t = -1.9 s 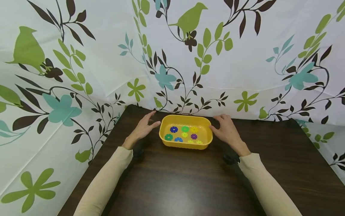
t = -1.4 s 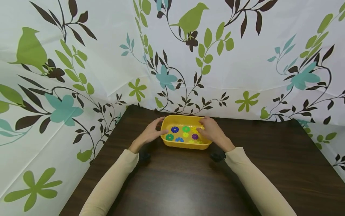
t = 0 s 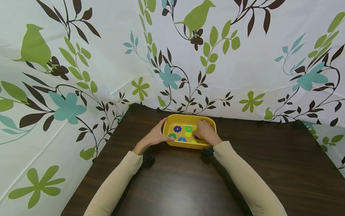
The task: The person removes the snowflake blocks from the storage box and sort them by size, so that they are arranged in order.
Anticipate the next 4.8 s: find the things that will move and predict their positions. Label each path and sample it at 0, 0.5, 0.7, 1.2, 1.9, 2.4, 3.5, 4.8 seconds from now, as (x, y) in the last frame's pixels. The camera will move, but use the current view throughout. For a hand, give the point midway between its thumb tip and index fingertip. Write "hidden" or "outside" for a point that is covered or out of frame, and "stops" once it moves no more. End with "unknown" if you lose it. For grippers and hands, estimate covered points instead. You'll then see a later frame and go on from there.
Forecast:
yellow snowflake block: (196, 128) (195, 129) (195, 129) (195, 129) (197, 127) (205, 127) (223, 131) (220, 138)
right hand: (197, 135) (196, 136) (196, 135) (194, 137) (196, 133) (204, 128) (222, 133) (218, 140)

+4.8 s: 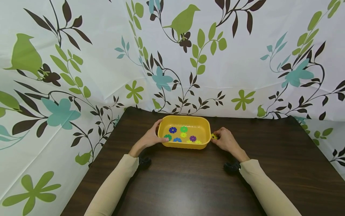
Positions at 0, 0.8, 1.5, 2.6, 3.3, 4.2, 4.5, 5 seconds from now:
light green snowflake block: (184, 129) (184, 129) (184, 129) (184, 129) (181, 130) (183, 127) (187, 126) (195, 125)
right hand: (212, 138) (214, 125) (192, 125) (180, 134) (179, 134) (182, 132) (185, 129) (193, 127)

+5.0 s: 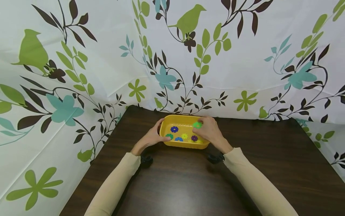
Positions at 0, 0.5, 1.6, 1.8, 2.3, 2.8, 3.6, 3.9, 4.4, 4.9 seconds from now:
light green snowflake block: (197, 125) (212, 126) (224, 136) stops
right hand: (195, 126) (210, 127) (223, 137) (223, 138) (223, 138) (217, 128) (187, 127) (181, 127) (174, 131) (172, 132)

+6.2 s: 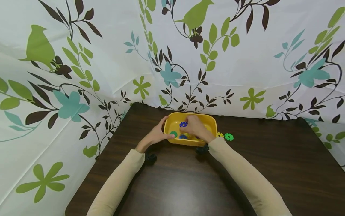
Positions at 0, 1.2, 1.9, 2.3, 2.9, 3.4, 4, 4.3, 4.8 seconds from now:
dark blue snowflake block: (184, 124) (208, 127) (225, 132) (235, 135) (239, 137) stops
right hand: (181, 130) (207, 130) (225, 135) (235, 137) (240, 139) (240, 139) (221, 126) (202, 127) (185, 134)

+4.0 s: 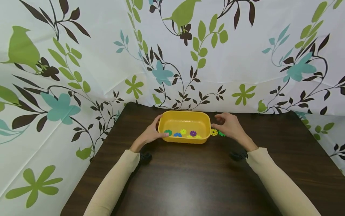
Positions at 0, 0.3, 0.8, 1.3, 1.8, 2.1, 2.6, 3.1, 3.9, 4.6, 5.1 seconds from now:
light blue snowflake block: (177, 135) (177, 135) (177, 135) (177, 135) (177, 135) (177, 134) (178, 135) (180, 133) (195, 126) (221, 126) (237, 130)
right hand: (214, 123) (195, 124) (179, 132) (176, 137) (176, 137) (177, 137) (177, 137) (179, 135) (194, 128) (222, 128) (238, 131)

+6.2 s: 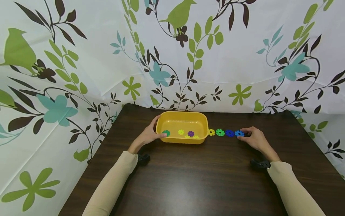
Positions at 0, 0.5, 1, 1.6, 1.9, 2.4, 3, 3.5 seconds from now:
right hand: (240, 135) (238, 130) (215, 124) (180, 128) (168, 130) (163, 136) (163, 137) (167, 133)

